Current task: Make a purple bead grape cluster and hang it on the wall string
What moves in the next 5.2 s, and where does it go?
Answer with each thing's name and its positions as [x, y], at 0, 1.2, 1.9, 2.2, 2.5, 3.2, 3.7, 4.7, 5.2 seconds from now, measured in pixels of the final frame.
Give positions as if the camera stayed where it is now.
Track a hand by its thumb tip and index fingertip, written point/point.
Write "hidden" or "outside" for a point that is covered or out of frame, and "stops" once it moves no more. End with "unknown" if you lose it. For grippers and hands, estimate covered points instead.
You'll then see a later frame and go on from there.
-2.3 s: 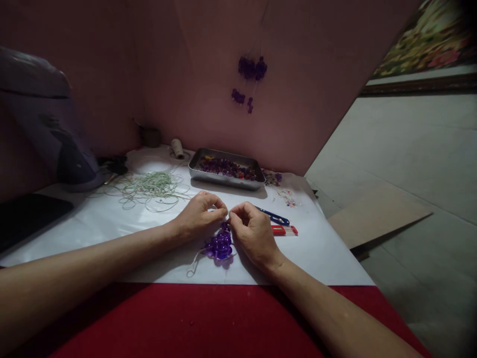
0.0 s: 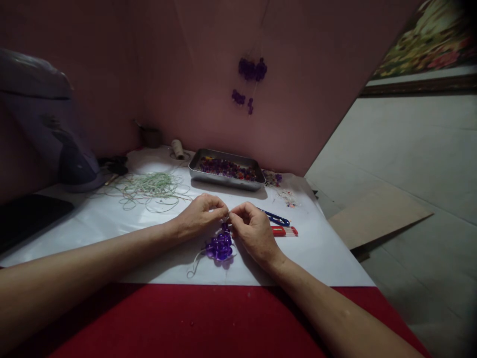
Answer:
left hand: [227, 212]/[227, 220] [228, 213]/[226, 220] [230, 212]/[226, 219] [230, 212]/[225, 217] [230, 213]/[225, 218] [229, 213]/[227, 217] [230, 216]/[228, 217] [232, 210]/[227, 214] [232, 206]/[226, 211]

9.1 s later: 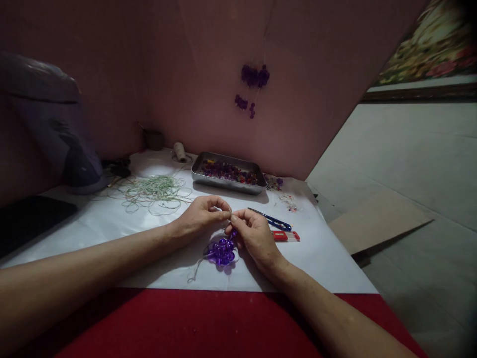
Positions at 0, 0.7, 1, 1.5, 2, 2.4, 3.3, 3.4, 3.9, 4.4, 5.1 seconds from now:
left hand: [235, 215]/[229, 215] [234, 209]/[229, 212] [232, 210]/[228, 213] [232, 216]/[229, 213] [231, 210]/[229, 214] [227, 212]/[229, 211] [227, 216]/[228, 213] [225, 214]/[227, 209] [219, 234]/[222, 235] [223, 228]/[229, 230] [234, 216]/[228, 217]
right hand: [229, 214]/[230, 222] [229, 216]/[230, 223] [230, 215]/[231, 221] [228, 217]/[230, 221] [229, 218]/[231, 223] [230, 217]/[231, 222] [238, 216]/[238, 220] [238, 216]/[237, 220] [239, 216]/[240, 219] [240, 213]/[241, 218] [242, 209]/[242, 215]

